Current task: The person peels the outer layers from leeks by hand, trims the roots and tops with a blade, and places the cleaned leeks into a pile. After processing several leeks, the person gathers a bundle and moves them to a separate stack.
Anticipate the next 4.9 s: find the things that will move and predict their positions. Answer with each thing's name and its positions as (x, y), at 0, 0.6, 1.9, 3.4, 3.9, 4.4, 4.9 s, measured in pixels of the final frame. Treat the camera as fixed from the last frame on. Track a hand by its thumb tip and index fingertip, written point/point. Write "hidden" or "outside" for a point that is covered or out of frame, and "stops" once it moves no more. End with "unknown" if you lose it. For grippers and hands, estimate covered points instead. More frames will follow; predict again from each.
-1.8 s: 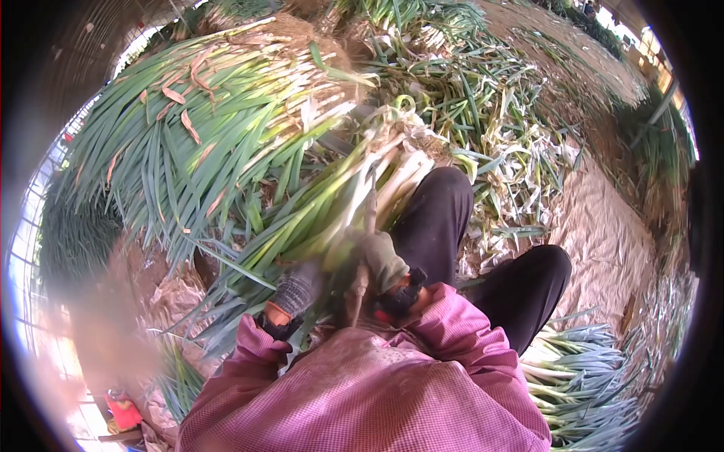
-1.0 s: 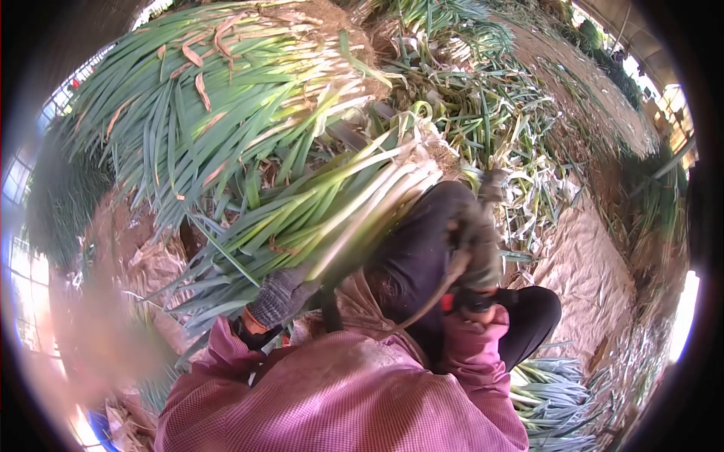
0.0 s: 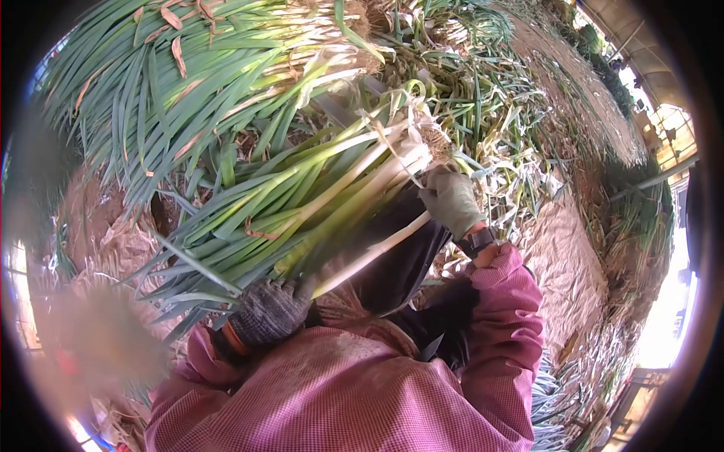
bunch of leeks: (319, 282) (319, 205) (298, 201) (428, 204) (434, 205) (435, 200) (444, 211)
left hand: (303, 301)/(308, 278) (306, 173)/(303, 161) (304, 201)/(291, 157) (414, 225)/(419, 189) (415, 231)/(421, 191) (415, 227)/(417, 189) (417, 233)/(421, 200)
right hand: (423, 194)/(432, 181) (489, 222)/(496, 217) (470, 191)/(475, 192) (496, 171)/(518, 155) (497, 178)/(498, 178) (511, 198)/(510, 197) (539, 166)/(532, 168)

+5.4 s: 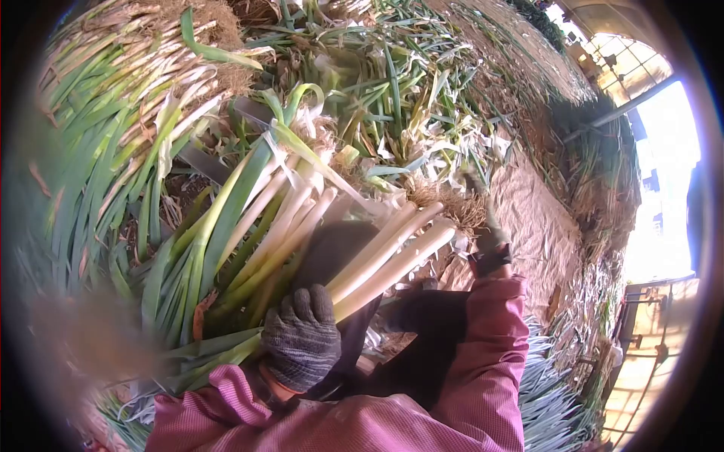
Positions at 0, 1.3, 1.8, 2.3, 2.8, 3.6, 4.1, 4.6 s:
bunch of leeks: (351, 288) (345, 278) (332, 270) (328, 269) (390, 294) outside hidden hidden
left hand: (325, 327)/(312, 287) (328, 315)/(317, 273) (324, 314)/(304, 273) (319, 311)/(303, 275) (332, 323)/(318, 275) (309, 274)/(294, 230) (211, 305)/(189, 279) (238, 254)/(221, 236)
right hand: (470, 198)/(464, 183) (442, 177)/(441, 172) (435, 209)/(453, 172) (468, 211)/(471, 208) (355, 347)/(353, 328) outside outside (490, 366)/(499, 356)

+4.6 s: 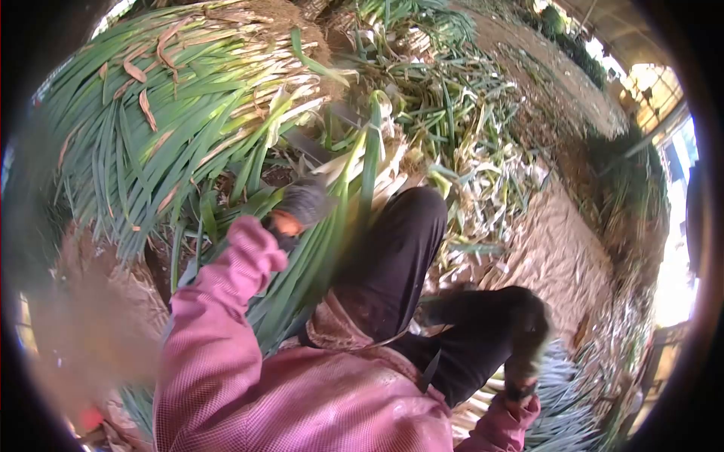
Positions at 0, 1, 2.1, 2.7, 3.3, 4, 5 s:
bunch of leeks: (322, 186) (340, 223) (254, 194) (232, 210) (266, 188) (298, 195) (328, 154)
left hand: (337, 196)/(324, 184) (330, 259)/(318, 241) (259, 217)/(243, 199) (246, 231)/(236, 226) (272, 202)/(267, 198) (289, 213)/(280, 187) (323, 192)/(326, 166)
right hand: (520, 313)/(528, 302) (526, 143)/(546, 130) (421, 201)/(417, 174) (323, 140)/(328, 130) (314, 201)/(309, 196) (438, 172)/(440, 153) (470, 185)/(520, 149)

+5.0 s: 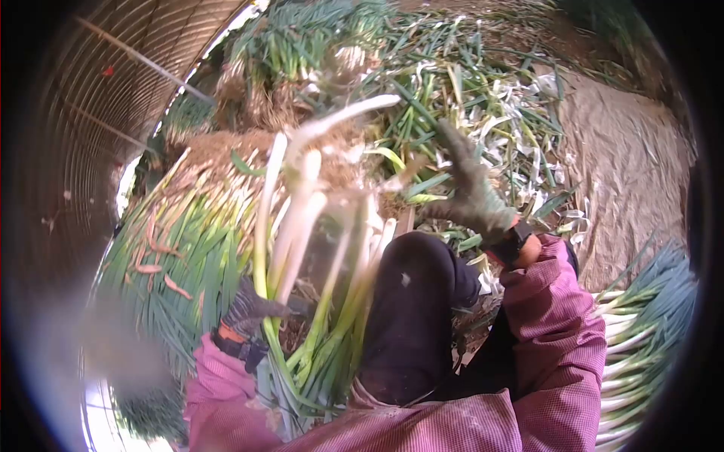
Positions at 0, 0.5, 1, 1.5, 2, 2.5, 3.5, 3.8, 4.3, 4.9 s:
bunch of leeks: (277, 277) (301, 287) (370, 325) (392, 327) (609, 440) hidden hidden hidden hidden hidden
bunch of leeks: (339, 311) (339, 311) hidden hidden hidden hidden (348, 309) (360, 293) (300, 309) (304, 330)
left hand: (288, 311)/(284, 285) (312, 321)/(304, 291) (383, 364)/(364, 355) (400, 363)/(379, 338) (361, 309)/(355, 265) (374, 291)/(371, 260) (339, 321)/(320, 305) (345, 318)/(341, 300) (302, 331)/(303, 300) (318, 389)/(321, 349)
right hand: (419, 215)/(444, 122) (376, 236)/(372, 208) (511, 160)/(520, 149) (434, 301)/(400, 287) unknown

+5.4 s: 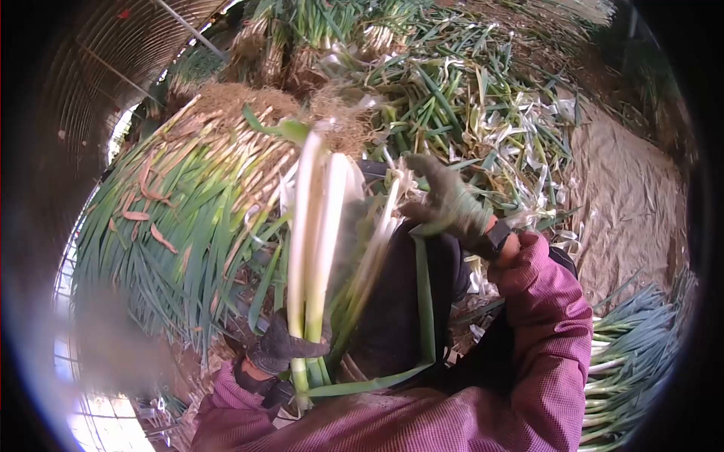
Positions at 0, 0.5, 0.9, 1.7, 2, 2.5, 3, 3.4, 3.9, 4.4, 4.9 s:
bunch of leeks: (308, 299) (352, 329) (365, 326) (410, 351) (632, 410) hidden hidden hidden hidden hidden hidden
small bunch of leeks: (360, 282) (360, 282) (360, 282) (360, 282) (365, 275) (371, 265) (320, 273) (310, 282) (319, 326) (329, 346) (345, 359)
left hand: (328, 350)/(326, 324) (354, 376)/(352, 351) (371, 368)/(372, 352) (367, 402)/(371, 370) (366, 270)/(365, 226) (356, 277)/(356, 264) (328, 281)/(324, 271) (321, 303)/(315, 294) (322, 347)/(323, 344) (321, 372)/(324, 362) (331, 383)/(325, 373)
right hand: (404, 208)/(410, 156) (510, 145)/(520, 147) (436, 200)/(424, 172) (406, 358)/(401, 338) unknown

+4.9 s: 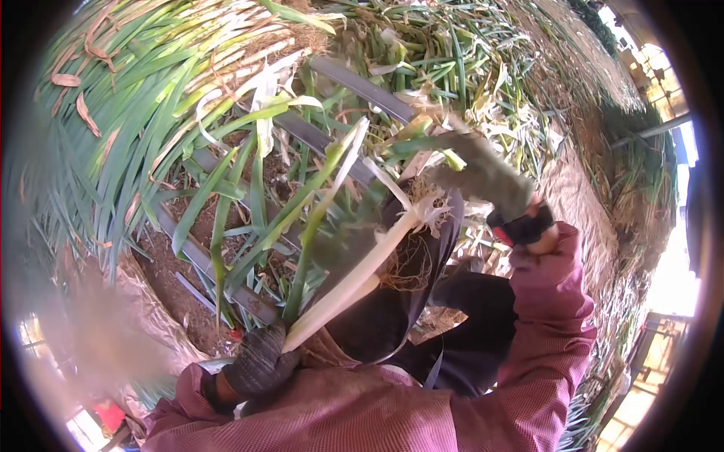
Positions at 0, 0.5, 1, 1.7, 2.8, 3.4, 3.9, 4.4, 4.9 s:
small bunch of leeks: (311, 322) (279, 309) (286, 320) outside hidden hidden hidden hidden hidden
thin green leek: hidden hidden hidden hidden (324, 236) (231, 158) (290, 224) hidden hidden
left hand: (297, 354)/(287, 339) (282, 342)/(282, 332) (296, 360)/(296, 344) (483, 319)/(492, 305) (306, 261)/(295, 229) (238, 184)/(227, 153) (142, 130)/(118, 109) (37, 148)/(25, 133) (54, 155)/(45, 150)
right hand: (430, 183)/(419, 144) (483, 168)/(499, 141) (542, 185)/(553, 179) outside (487, 387)/(503, 378) (280, 233)/(243, 195) (330, 188)/(321, 179) unknown

